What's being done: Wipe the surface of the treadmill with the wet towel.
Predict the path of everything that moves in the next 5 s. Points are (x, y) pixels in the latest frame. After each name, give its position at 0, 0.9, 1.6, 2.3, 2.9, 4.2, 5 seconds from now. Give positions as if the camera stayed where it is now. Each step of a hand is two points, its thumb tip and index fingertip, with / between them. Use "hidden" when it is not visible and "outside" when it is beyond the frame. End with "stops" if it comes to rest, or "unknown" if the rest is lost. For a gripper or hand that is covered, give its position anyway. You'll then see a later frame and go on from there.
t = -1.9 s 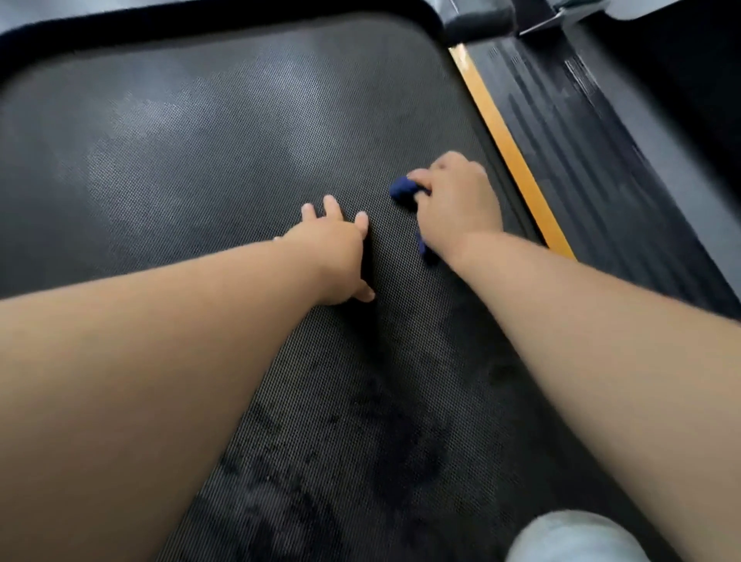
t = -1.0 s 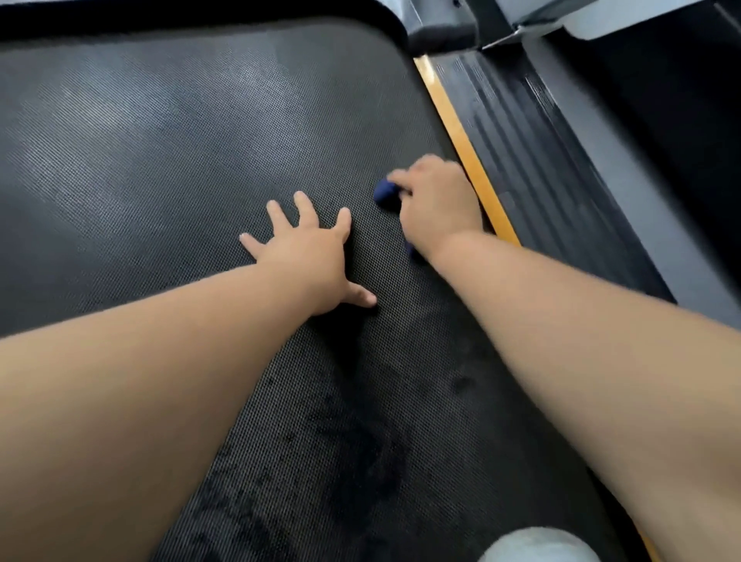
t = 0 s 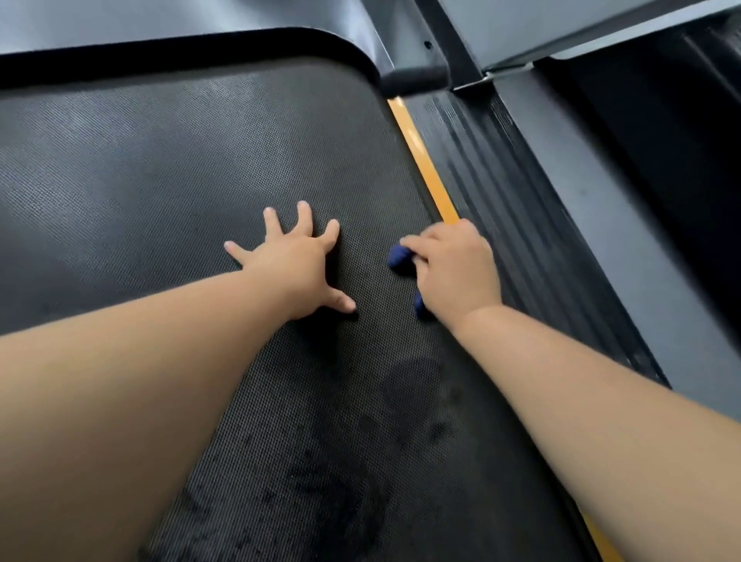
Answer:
blue towel: (403, 260) (427, 209) (422, 224) (417, 230) (422, 229) (437, 256) (439, 282)
left hand: (360, 308)/(341, 217) (409, 230)/(421, 181) (409, 233)/(422, 211) (385, 239)/(405, 234) (398, 248)/(422, 232) (416, 265)/(433, 236) (415, 295)/(443, 264)
right hand: (421, 254)/(405, 250) (476, 267)/(485, 225) (476, 268)/(485, 226) (499, 263)/(488, 228) (501, 265)/(491, 232) (500, 277)/(489, 239) (533, 313)/(517, 273)

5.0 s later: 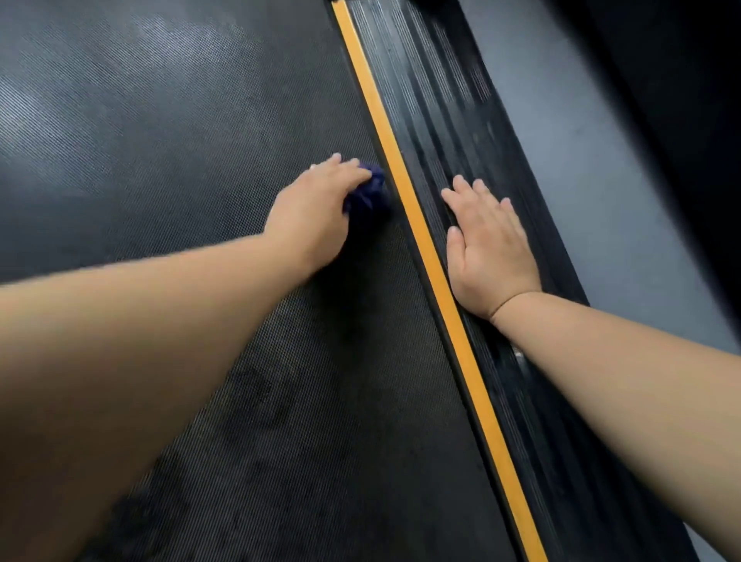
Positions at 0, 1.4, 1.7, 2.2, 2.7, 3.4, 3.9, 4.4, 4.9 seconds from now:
blue towel: (367, 195) (359, 290) (347, 249) (342, 276) (303, 261) (268, 372) (257, 380) (289, 370) (277, 340)
left hand: (341, 206)/(373, 176) (298, 334)/(279, 259) (285, 326)/(274, 260) (273, 357)/(260, 279) (252, 381)/(245, 287) (210, 415)/(196, 300) (209, 410)/(195, 299) (208, 412)/(191, 302) (191, 416)/(138, 322)
right hand: (455, 225)/(445, 186) (367, 319)/(350, 297) (372, 240)/(355, 227) (361, 281)/(345, 266) (299, 283)/(309, 255) (290, 386)/(281, 379) (279, 398)/(275, 387) (329, 401)/(306, 363) (288, 353)/(284, 323)

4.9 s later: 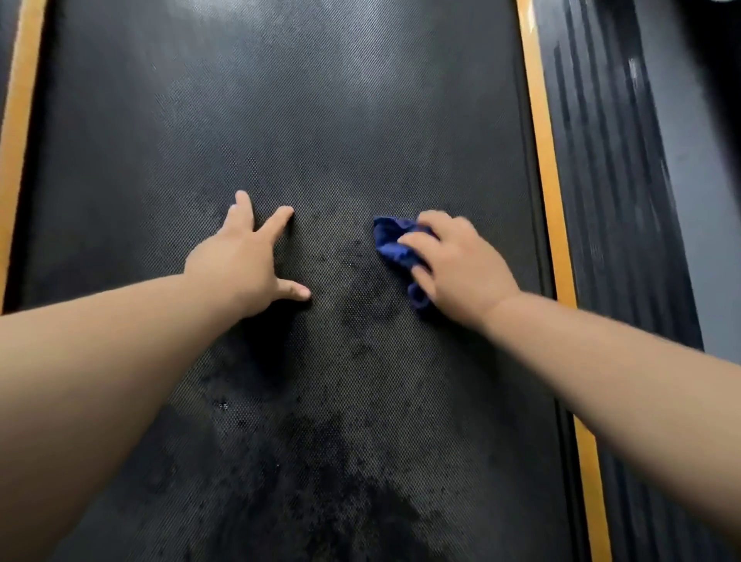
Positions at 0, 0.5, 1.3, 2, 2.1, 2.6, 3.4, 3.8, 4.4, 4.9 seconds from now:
blue towel: (401, 249) (407, 209) (329, 275) (343, 162) (338, 163) (357, 189) (275, 278) (256, 274) (222, 288) (218, 287)
left hand: (314, 293)/(289, 204) (312, 292)/(288, 202) (312, 300)/(278, 202) (296, 308)/(255, 206) (296, 308)/(255, 206) (287, 311)/(257, 208) (236, 323)/(207, 223) (236, 322)/(207, 222) (234, 320)/(206, 221) (199, 311)/(151, 203)
right hand: (412, 261)/(407, 239) (414, 236)/(416, 165) (350, 300)/(342, 284) (358, 177)/(349, 164) (353, 185)/(349, 155) (365, 222)/(355, 175) (311, 303)/(287, 288) (293, 305)/(272, 290) (258, 323)/(247, 317) (259, 320)/(236, 307)

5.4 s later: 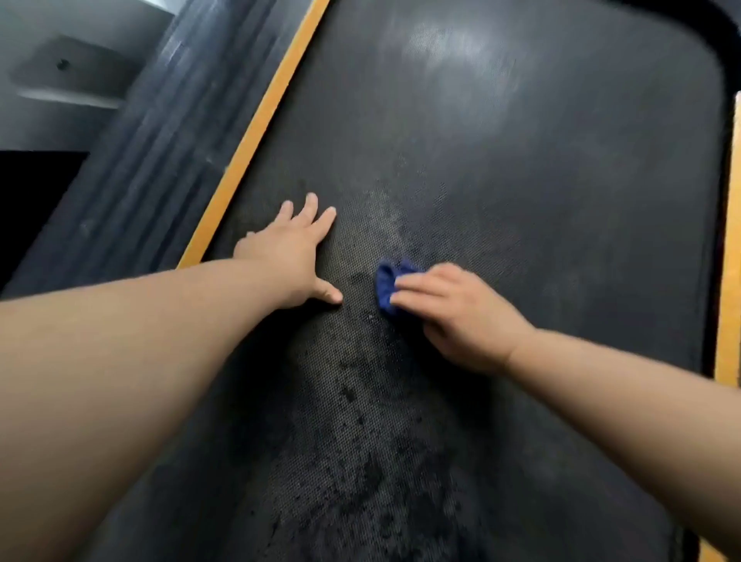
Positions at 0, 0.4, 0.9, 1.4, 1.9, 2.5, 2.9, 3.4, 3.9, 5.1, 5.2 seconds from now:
blue towel: (393, 286) (354, 324) (360, 293) (387, 255) (389, 224) (391, 191) (382, 183) (380, 161) (393, 167) (308, 244) (303, 256)
left hand: (344, 302)/(332, 202) (343, 302)/(332, 204) (329, 309)/(331, 209) (325, 308)/(327, 210) (340, 273)/(326, 188) (405, 209)/(396, 179) (387, 199)/(390, 157) (395, 169)/(392, 127) (404, 185)/(398, 140) (248, 317)/(208, 246) (241, 315)/(204, 229)
right hand: (428, 314)/(399, 300) (382, 371)/(359, 356) (386, 335)/(364, 315) (407, 289)/(393, 274) (443, 245)/(439, 191) (438, 268)/(460, 222) (439, 266)/(461, 220) (436, 267)/(457, 222) (438, 265)/(460, 221) (312, 291)/(316, 268) (324, 296)/(313, 278)

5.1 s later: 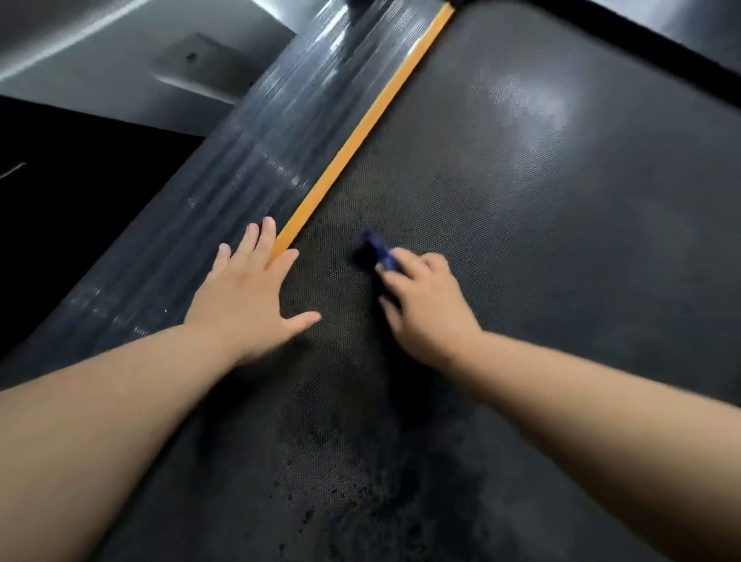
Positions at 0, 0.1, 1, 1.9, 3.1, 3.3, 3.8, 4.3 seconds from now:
blue towel: (381, 254) (373, 264) (325, 282) (345, 182) (313, 229) (310, 237) (306, 249) (300, 265)
left hand: (323, 311)/(295, 239) (317, 307)/(299, 223) (268, 273)/(262, 216) (278, 255)/(289, 198) (249, 273)/(272, 207) (230, 324)/(238, 254) (219, 320)/(242, 249) (232, 320)/(240, 253)
right hand: (382, 298)/(383, 277) (391, 304)/(379, 285) (339, 325)/(335, 305) (337, 218)/(341, 181) (312, 289)/(299, 242) (319, 269)/(313, 217) (308, 267)/(314, 260) (303, 292)/(301, 272)

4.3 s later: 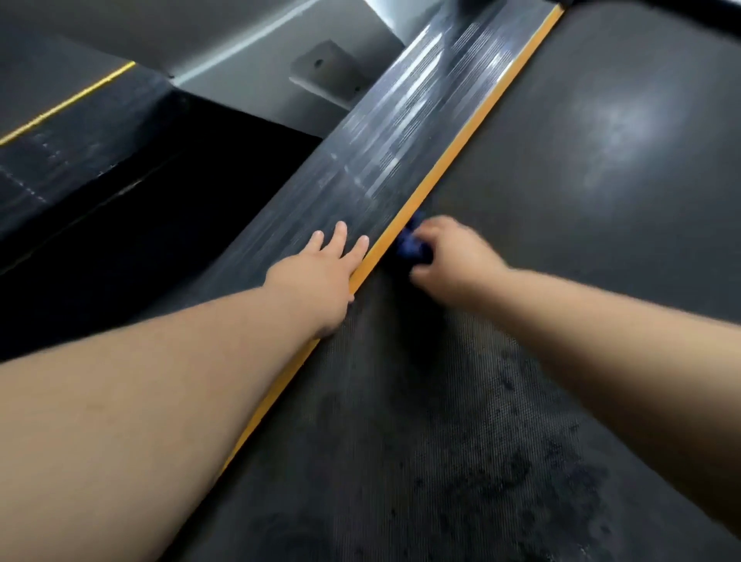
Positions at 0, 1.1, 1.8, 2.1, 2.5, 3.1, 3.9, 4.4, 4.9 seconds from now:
blue towel: (411, 243) (377, 286) (410, 249) (380, 271) (402, 270) (371, 288) (392, 294) (411, 260) (374, 284)
left hand: (350, 289)/(362, 228) (327, 277)/(357, 234) (326, 294)/(354, 251) (329, 292)/(354, 249) (327, 290)/(354, 247) (327, 292)/(350, 251) (325, 300)/(346, 255) stops
right hand: (416, 268)/(412, 250) (373, 312)/(384, 281) (417, 265)/(419, 235) (369, 304)/(365, 270) (399, 297)/(397, 256) (366, 301)/(376, 276) (393, 316)/(390, 279) (423, 270)/(410, 251) (368, 296)/(370, 280)

